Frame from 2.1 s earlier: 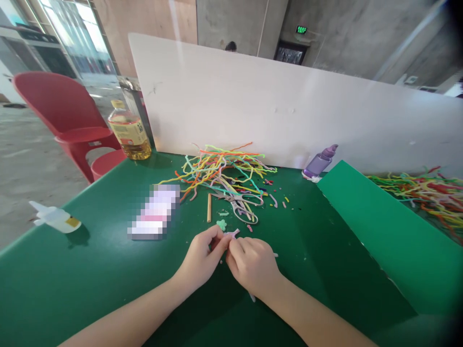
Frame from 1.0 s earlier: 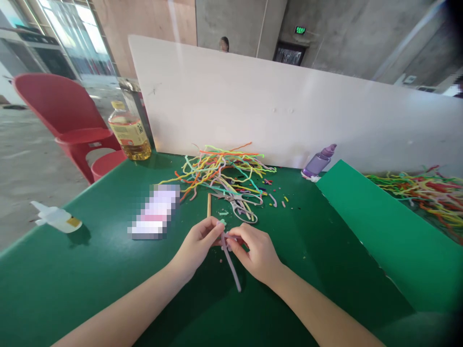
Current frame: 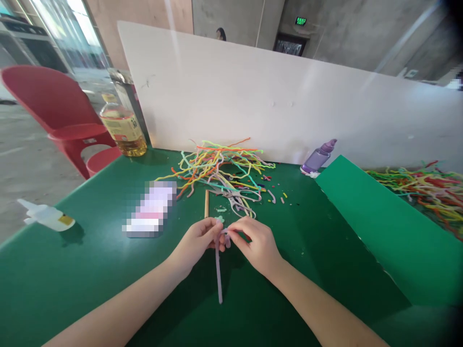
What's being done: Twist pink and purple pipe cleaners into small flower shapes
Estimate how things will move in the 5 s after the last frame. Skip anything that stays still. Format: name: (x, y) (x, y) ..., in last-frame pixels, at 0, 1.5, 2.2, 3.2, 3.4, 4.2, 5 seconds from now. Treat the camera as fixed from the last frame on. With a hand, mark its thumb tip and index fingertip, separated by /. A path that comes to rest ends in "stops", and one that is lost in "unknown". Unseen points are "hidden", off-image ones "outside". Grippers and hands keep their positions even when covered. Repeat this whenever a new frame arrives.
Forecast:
left hand: (223, 222)/(222, 234) (227, 227)/(229, 236) (222, 223)/(221, 236) (228, 228)/(224, 242) (227, 228)/(223, 242) (230, 231)/(228, 244) (226, 228)/(225, 245)
right hand: (234, 232)/(229, 232) (236, 230)/(234, 223) (226, 242)/(221, 241) (236, 229)/(231, 225) (233, 231)/(229, 231) stops

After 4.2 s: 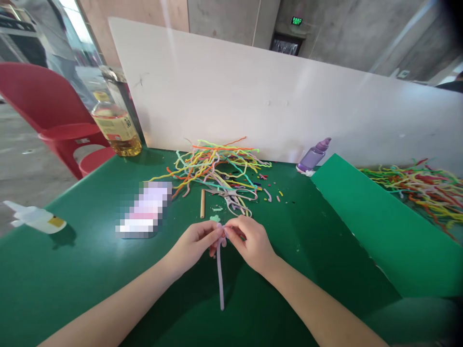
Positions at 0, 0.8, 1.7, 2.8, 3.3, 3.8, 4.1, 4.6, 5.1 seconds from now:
left hand: (224, 229)/(223, 242) (221, 227)/(220, 244) (221, 227)/(224, 237) (214, 221)/(215, 229) (217, 227)/(219, 237) (220, 230)/(219, 239) (219, 227)/(220, 237) (219, 228)/(219, 237) (222, 233)/(218, 243)
right hand: (229, 230)/(226, 231) (228, 230)/(227, 231) (228, 230)/(226, 232) (219, 244)/(215, 242) (224, 231)/(215, 234) (218, 241)/(219, 242) (218, 236)/(223, 243) (221, 240)/(224, 250) (220, 249)/(213, 255)

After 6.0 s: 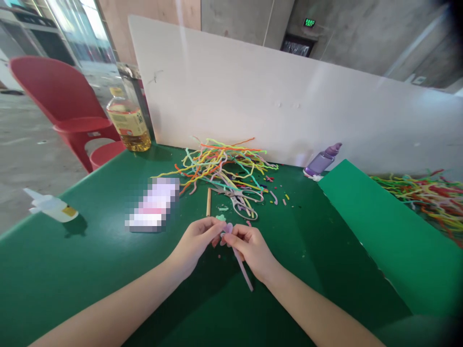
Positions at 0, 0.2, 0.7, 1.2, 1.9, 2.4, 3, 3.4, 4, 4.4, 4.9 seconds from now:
left hand: (226, 223)/(226, 233) (227, 225)/(227, 234) (226, 225)/(226, 237) (228, 226)/(226, 237) (228, 227)/(229, 237) (228, 225)/(227, 236) (239, 245)/(228, 249) (240, 248)/(233, 253) (227, 225)/(228, 230) (228, 225)/(230, 231) (226, 222)/(225, 240)
right hand: (224, 234)/(231, 245) (223, 236)/(226, 244) (231, 227)/(224, 245) (230, 228)/(222, 246) (231, 229)/(226, 250) (229, 230)/(226, 245) (234, 227)/(228, 238) (234, 227)/(231, 241) (232, 227)/(230, 239) (231, 227)/(231, 238) (230, 232)/(230, 240)

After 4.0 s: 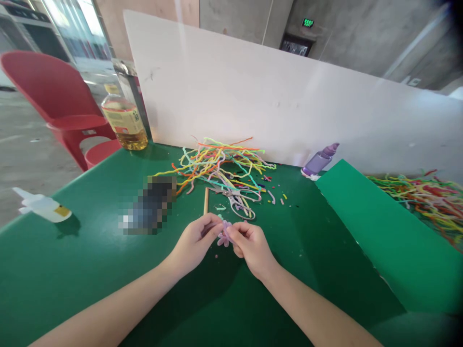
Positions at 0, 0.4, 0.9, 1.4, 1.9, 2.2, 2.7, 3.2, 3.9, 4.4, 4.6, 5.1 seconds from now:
left hand: (223, 225)/(225, 230) (225, 225)/(227, 231) (223, 222)/(221, 240) (223, 224)/(225, 237) (225, 225)/(226, 237) (228, 229)/(228, 236) (225, 229)/(224, 231) (226, 224)/(226, 230) (226, 234)/(227, 237) (227, 229)/(227, 234) stops
right hand: (229, 227)/(227, 239) (228, 227)/(227, 238) (227, 232)/(227, 240) (229, 228)/(227, 236) (230, 227)/(227, 235) (230, 226)/(225, 233) (230, 226)/(230, 236) (230, 227)/(229, 237) (226, 237)/(226, 245) (225, 238)/(224, 243) (224, 239)/(222, 238) (231, 227)/(229, 241)

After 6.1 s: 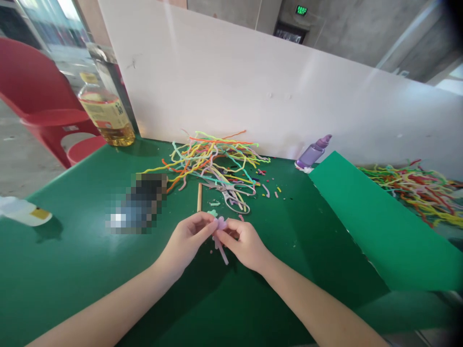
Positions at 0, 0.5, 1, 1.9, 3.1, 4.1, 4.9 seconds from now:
left hand: (219, 222)/(218, 226) (220, 224)/(222, 229) (219, 225)/(215, 230) (220, 228)/(218, 231) (220, 230)/(218, 232) (224, 226)/(221, 235) (219, 227)/(220, 231)
right hand: (218, 232)/(216, 237) (219, 230)/(213, 239) (211, 248)/(208, 240) (220, 228)/(216, 240) (220, 231)/(215, 239) (229, 234)/(223, 230) (223, 221)/(223, 237)

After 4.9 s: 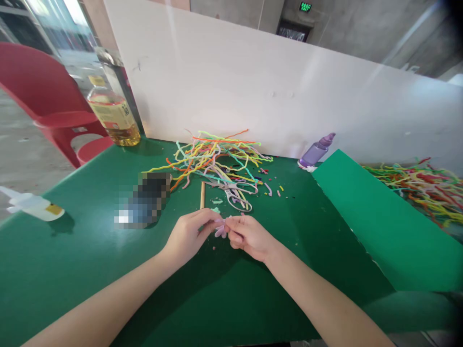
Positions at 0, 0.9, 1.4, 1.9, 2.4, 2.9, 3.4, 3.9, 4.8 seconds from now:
pale purple pipe cleaner flower: (221, 227) (216, 221) (213, 217) (215, 219) (218, 222) stops
left hand: (221, 223)/(222, 227) (222, 221)/(219, 227) (217, 214)/(217, 218) (217, 212)/(217, 220) (223, 219)/(221, 223) (223, 220)/(223, 228) (220, 216)/(221, 225) (221, 220)/(215, 228) (220, 218)/(218, 230)
right hand: (225, 217)/(225, 232) (224, 227)/(225, 230) (222, 219)/(218, 229) (228, 221)/(224, 224) (228, 219)/(227, 223) (231, 218)/(231, 223) (231, 220)/(232, 224) (227, 225)/(227, 230) (225, 229)/(219, 229)

